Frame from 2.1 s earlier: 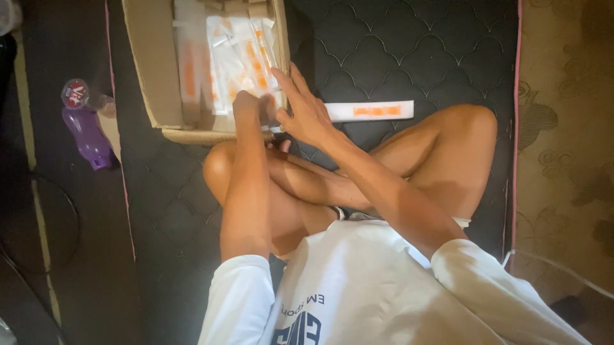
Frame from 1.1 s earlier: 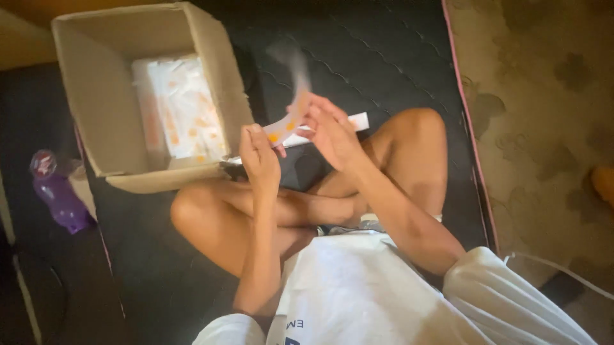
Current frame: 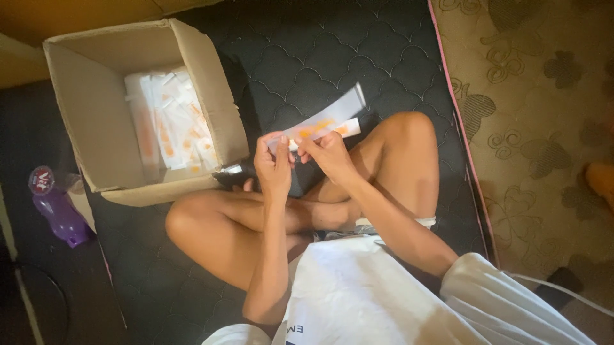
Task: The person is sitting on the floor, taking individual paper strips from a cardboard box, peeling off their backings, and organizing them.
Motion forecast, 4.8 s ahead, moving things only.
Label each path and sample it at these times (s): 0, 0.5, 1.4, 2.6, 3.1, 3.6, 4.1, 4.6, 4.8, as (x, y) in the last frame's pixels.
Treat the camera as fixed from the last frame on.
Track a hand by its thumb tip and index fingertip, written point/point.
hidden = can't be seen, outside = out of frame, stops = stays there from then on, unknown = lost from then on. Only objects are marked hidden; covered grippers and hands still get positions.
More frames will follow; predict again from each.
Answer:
translucent strip with orange print: (319, 122) (319, 124) (314, 126) (319, 128) (322, 130) (331, 128) (329, 121) (332, 125) (317, 125)
left hand: (282, 138)/(283, 134) (279, 140)/(283, 140) (268, 135)/(272, 134) (267, 134)/(276, 122) (275, 139)/(275, 128) (303, 139)/(305, 149) (277, 141)/(279, 135) (295, 142)/(298, 137) (268, 147)/(271, 142)
right hand: (295, 142)/(299, 158) (304, 130)/(305, 151) (347, 115)/(342, 125) (357, 118)/(357, 115) (366, 113)/(359, 113) (371, 103)/(363, 103) (379, 101)/(372, 101) (306, 141)/(306, 159) (346, 110)/(341, 128)

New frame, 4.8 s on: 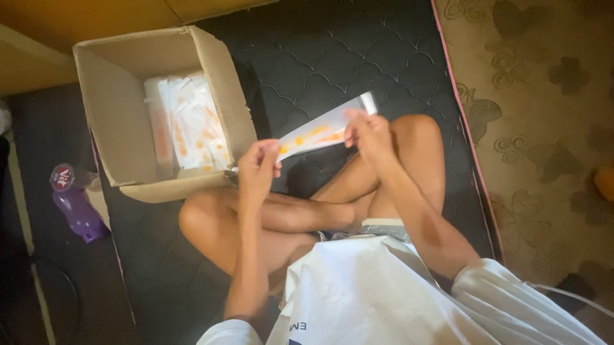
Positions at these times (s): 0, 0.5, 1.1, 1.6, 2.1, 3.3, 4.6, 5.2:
translucent strip with orange print: (323, 127) (319, 126) (316, 126) (318, 132) (320, 121) (312, 136) (329, 120) (317, 125)
left hand: (275, 148)/(278, 142) (274, 143)/(277, 140) (266, 142)/(270, 138) (269, 150)/(274, 144) (269, 146)/(272, 144) (293, 126)/(304, 121) (285, 144)/(291, 140) (281, 147)/(277, 132)
right hand: (352, 112)/(347, 129) (357, 109)/(352, 114) (357, 115)/(354, 119) (368, 117)/(361, 114) (389, 98)/(359, 112) (315, 124)/(309, 120) (380, 97)/(377, 96) (363, 108)/(362, 98)

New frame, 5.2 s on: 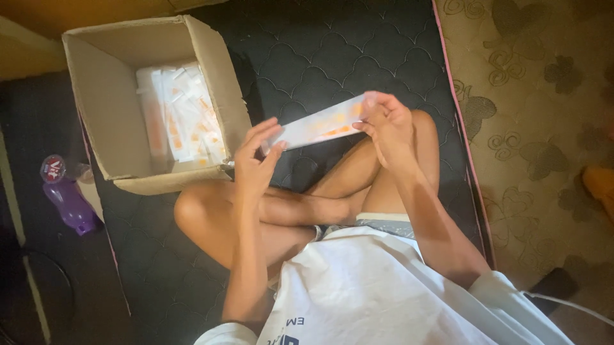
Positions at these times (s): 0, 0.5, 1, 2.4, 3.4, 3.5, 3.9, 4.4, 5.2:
translucent strip with orange print: (321, 122) (329, 127) (329, 118) (318, 129) (317, 129) (321, 129) (327, 117) (327, 112) (307, 138)
left hand: (285, 143)/(281, 127) (317, 132)/(322, 139) (278, 134)/(283, 129) (259, 142)/(267, 133) (321, 130)/(320, 115) (324, 122)/(327, 121) (325, 130)/(326, 134) (266, 131)/(270, 127) (295, 124)/(302, 129)
right hand: (368, 107)/(368, 96) (348, 112)/(343, 104) (383, 96)/(377, 88) (370, 105)/(358, 113) (336, 130)/(332, 126) (335, 128)/(329, 128) (354, 110)/(345, 107) (388, 102)/(383, 102) (313, 137)/(312, 139)

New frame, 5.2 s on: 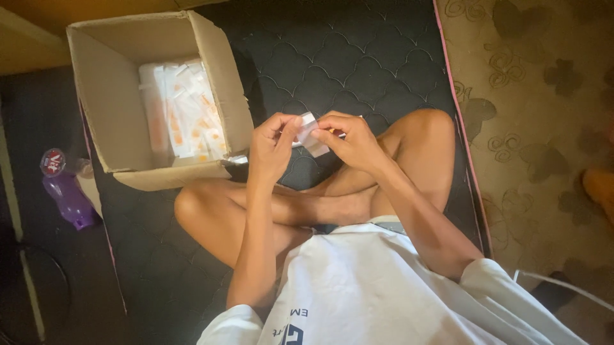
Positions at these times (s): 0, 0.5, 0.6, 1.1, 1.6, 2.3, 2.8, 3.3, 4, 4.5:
translucent strip with orange print: (310, 135) (307, 145) (309, 140) (307, 146) (312, 150) (298, 136) (288, 137) (325, 131) (305, 101) (301, 150)
left hand: (298, 121)/(305, 126) (307, 138)/(308, 130) (308, 139)/(308, 133) (301, 132)/(299, 134) (312, 145)/(313, 144) (249, 126)/(261, 117) (278, 124)/(291, 113) (302, 158)/(307, 164) (317, 150)/(314, 148) (285, 124)/(275, 155)
right hand: (315, 135)/(314, 137) (316, 140)/(314, 134) (317, 140)/(315, 133) (315, 143)/(315, 145) (320, 148)/(312, 143) (330, 139)/(325, 141) (321, 150)/(317, 137) (354, 93)/(350, 94) (325, 119)/(318, 120) (338, 147)/(328, 134)

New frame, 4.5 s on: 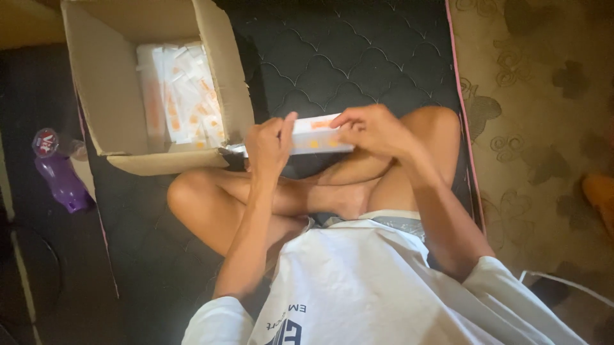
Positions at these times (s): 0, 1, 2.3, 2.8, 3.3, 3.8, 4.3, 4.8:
translucent strip with orange print: (307, 143) (322, 116) (325, 121) (316, 130) stops
translucent strip with orange print: hidden hidden hidden hidden hidden hidden (239, 81) (281, 94)
left hand: (293, 115)/(281, 146) (290, 121)/(294, 110) (307, 134)/(306, 116) (299, 116)/(286, 94) (230, 120)/(209, 127) (214, 124)/(209, 129) (264, 113)/(262, 107) (324, 122)/(310, 101)
right hand: (344, 142)/(335, 128) (362, 105)/(360, 100) (342, 132)/(341, 115) (327, 132)/(325, 95) (232, 131)/(225, 118) (231, 129)/(224, 118) (280, 113)/(273, 99) (324, 117)/(322, 122)

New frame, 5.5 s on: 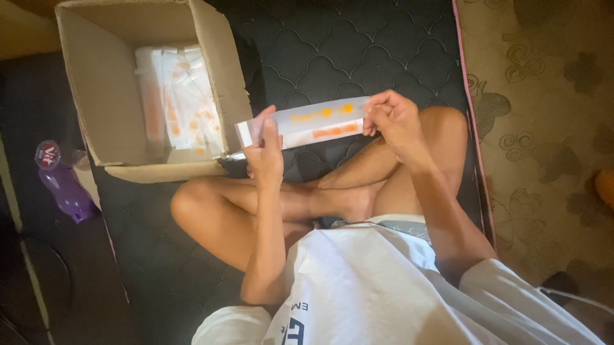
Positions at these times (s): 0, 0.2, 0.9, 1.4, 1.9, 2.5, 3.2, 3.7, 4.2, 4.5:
translucent strip with orange print: (305, 117) (306, 118) (337, 117) (313, 120) (299, 147) (320, 115) (357, 117) (302, 124) (278, 130) (307, 114)
left hand: (269, 122)/(272, 109) (265, 125)/(272, 109) (297, 128)/(305, 118) (271, 131)/(282, 121) (328, 114)/(328, 120) (266, 124)/(273, 130) (302, 128)/(304, 125) (257, 132)/(260, 130) (309, 136)/(301, 108) (273, 118)/(283, 104)
right hand: (368, 111)/(367, 105) (368, 111)/(368, 104) (305, 121)/(310, 141) (370, 96)/(358, 103) (339, 118)/(331, 112) (378, 93)/(369, 87) (312, 129)/(307, 118) (362, 105)/(358, 95) (343, 117)/(341, 109) (369, 108)/(367, 99)

